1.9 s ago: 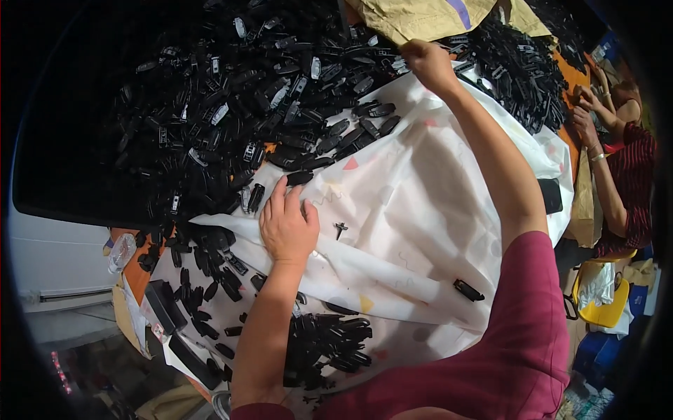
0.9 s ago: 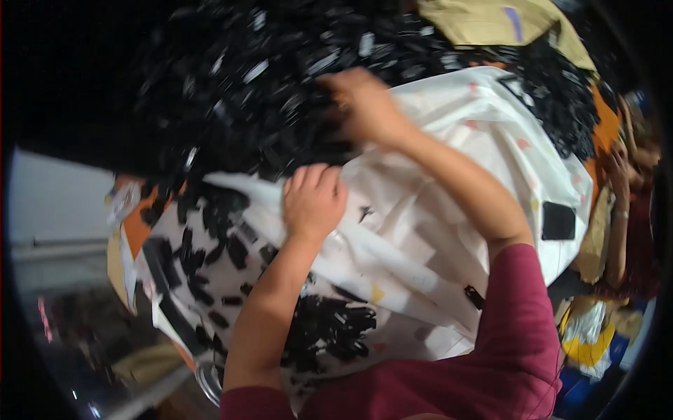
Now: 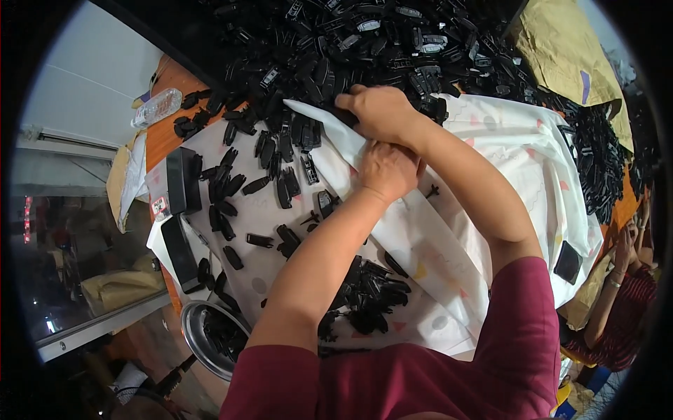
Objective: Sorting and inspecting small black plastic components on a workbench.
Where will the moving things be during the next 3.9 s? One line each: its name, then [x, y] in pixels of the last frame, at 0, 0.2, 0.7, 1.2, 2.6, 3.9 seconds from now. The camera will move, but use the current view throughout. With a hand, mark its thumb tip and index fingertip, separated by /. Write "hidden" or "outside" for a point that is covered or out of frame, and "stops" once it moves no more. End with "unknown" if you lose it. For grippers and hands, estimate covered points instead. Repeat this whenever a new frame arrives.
white patterned cloth: [452, 205] [470, 210] stops
black plastic shell: hidden hidden hidden hidden [375, 110] [390, 334]
black plastic insert: hidden hidden hidden [434, 86] [458, 259] [413, 350]
left hand: [415, 159]/[412, 146] [422, 156]/[418, 151] [419, 158]/[417, 145] [377, 117]/[374, 106] [366, 137]/[366, 129] [393, 348]/[386, 320]
right hand: [361, 123]/[338, 103] [386, 96]/[375, 78] [385, 99]/[378, 93] [426, 103]/[440, 98] [452, 278]/[454, 251] [426, 351]/[428, 356]

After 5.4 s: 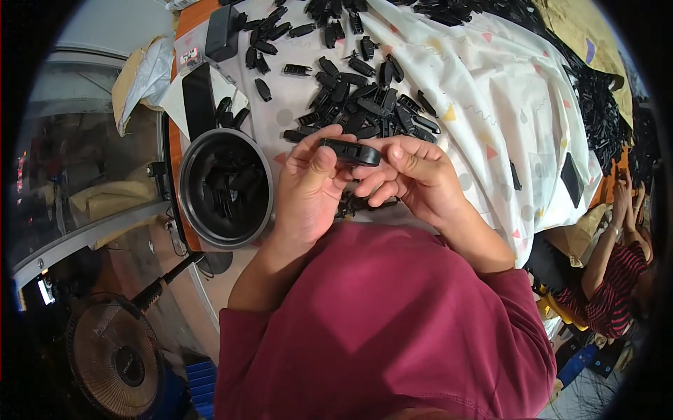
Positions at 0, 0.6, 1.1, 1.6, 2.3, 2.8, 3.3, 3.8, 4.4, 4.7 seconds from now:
black plastic shell: [298, 135] [298, 135] [319, 134] [383, 146] [377, 145] [378, 148] [386, 148] [390, 157] [381, 167] hidden
black plastic insert: [426, 103] [428, 99] [427, 132] [407, 144] [410, 146] [412, 147] [410, 152] [408, 156] [397, 171] hidden
left hand: [320, 149]/[335, 128] [227, 171]/[220, 166] [316, 145]/[312, 136] [382, 160]/[367, 149] [392, 164]/[370, 138] [409, 168]/[372, 144] [395, 167]/[378, 158] [388, 176]/[384, 145] [369, 166]/[373, 148] [269, 159]/[260, 142]
right hand: [395, 142]/[363, 145] [425, 108]/[428, 101] [427, 131]/[423, 116] [408, 138]/[398, 123] [428, 121]/[408, 112] [410, 160]/[413, 120] [417, 165]/[413, 137] [424, 166]/[416, 141] [385, 183]/[386, 162] [393, 132]/[393, 112]

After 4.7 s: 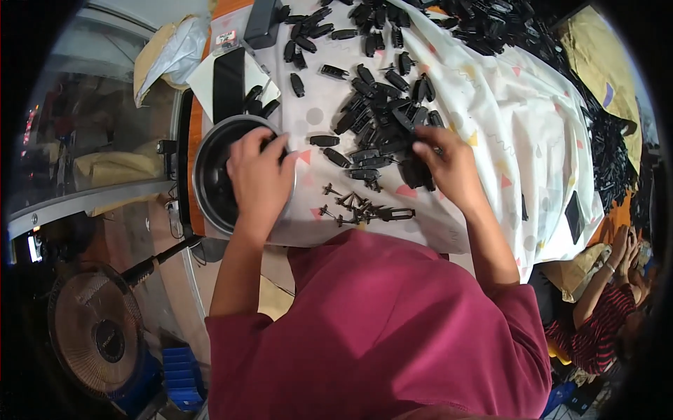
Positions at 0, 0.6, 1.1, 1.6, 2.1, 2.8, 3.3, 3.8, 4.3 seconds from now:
black plastic shell: [324, 141] [328, 134] [339, 136] [360, 135] [364, 138] [378, 125] [377, 114] [376, 122] [429, 91]
black plastic insert: hidden hidden hidden hidden hidden hidden hidden [496, 51] [466, 81]
left hand: [291, 156]/[285, 138] [321, 144]/[329, 123] [346, 146]/[343, 125] [365, 153]/[363, 135] [372, 159]/[367, 137] [379, 132]/[382, 122] [379, 114]/[382, 106] [376, 126]/[380, 114] [432, 104]/[428, 77]
right hand: [416, 149]/[419, 129] [404, 87]/[403, 68] [462, 113]/[477, 90] [434, 131]/[436, 111] [471, 77]/[475, 65] [476, 67]/[483, 55] [500, 60]/[502, 55] [501, 64]/[497, 57] [479, 85]/[459, 77]

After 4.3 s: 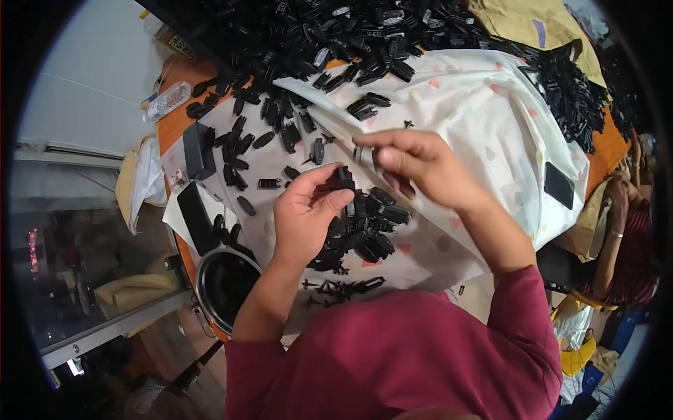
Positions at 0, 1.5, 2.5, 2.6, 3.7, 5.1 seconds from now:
black plastic insert: [368, 157] [381, 215] [382, 210] [387, 206] hidden hidden
black plastic shell: hidden [234, 169] [284, 245] [284, 245] [278, 133] [275, 131]
left hand: [348, 194]/[339, 164] [262, 182]/[259, 169] [291, 222]/[302, 212] [289, 223]/[300, 211] [286, 133]/[278, 125] [281, 127]/[275, 122]
right hand: [380, 158]/[363, 153] [387, 222]/[384, 205] [391, 209]/[386, 202] [393, 201]/[389, 194] [457, 31]/[472, 28] [466, 71]/[474, 58]

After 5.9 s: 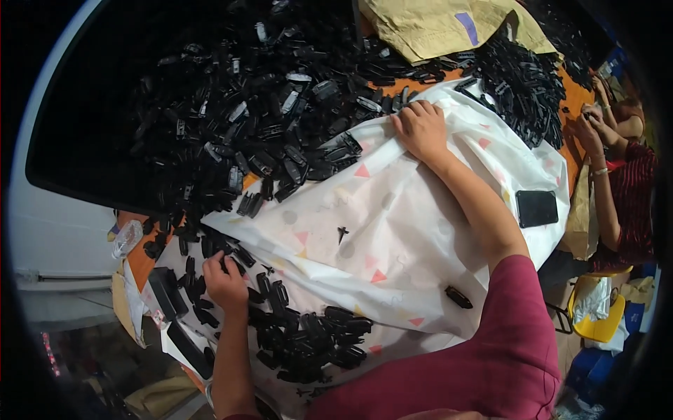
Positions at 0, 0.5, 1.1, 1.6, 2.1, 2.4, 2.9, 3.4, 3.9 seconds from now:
handful of black plastic parts: hidden [425, 62] [430, 72] [393, 78] [345, 91] [289, 113] hidden hidden hidden
bunch of black plastic parts: hidden hidden hidden hidden hidden hidden [296, 147] [288, 149] [274, 155]
left hand: [225, 259]/[219, 254] [223, 262]/[217, 258] [221, 265]/[217, 260] [224, 263]/[218, 259] [224, 261]/[219, 258] [225, 260]/[220, 256] [241, 221]/[219, 204] [285, 187]/[246, 156] [293, 173]/[264, 146]
right hand: [391, 117]/[404, 117] [438, 60]/[430, 52] [426, 82]/[429, 65] [389, 79]/[396, 64] [342, 108]/[351, 74] [290, 124]/[289, 93] [362, 125]/[364, 91] [296, 133]/[326, 90] [271, 130]/[276, 107]

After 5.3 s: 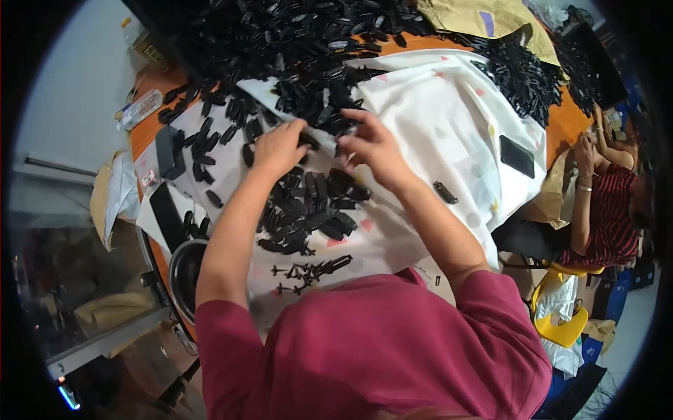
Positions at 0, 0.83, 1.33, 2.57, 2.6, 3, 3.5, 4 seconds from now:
black plastic shell: [307, 138] [313, 180] [319, 192] hidden hidden hidden hidden hidden
black plastic insert: [341, 148] [333, 170] [335, 187] hidden hidden hidden hidden hidden
black plastic shell: hidden hidden hidden [281, 138] [281, 137] [287, 166] [284, 173] [292, 164]
left hand: [309, 144]/[305, 128] [316, 193]/[309, 168] [324, 201]/[318, 181] [280, 159]/[276, 148] [280, 160]/[276, 149] [285, 164]/[286, 152] [288, 176]/[288, 162] [290, 166]/[290, 150]
right hand: [343, 139]/[343, 115] [339, 190]/[330, 158] [353, 196]/[340, 175] [386, 146]/[369, 133] [382, 144]/[366, 133] [368, 130]/[365, 114] [353, 122]/[351, 110] [374, 133]/[369, 119]

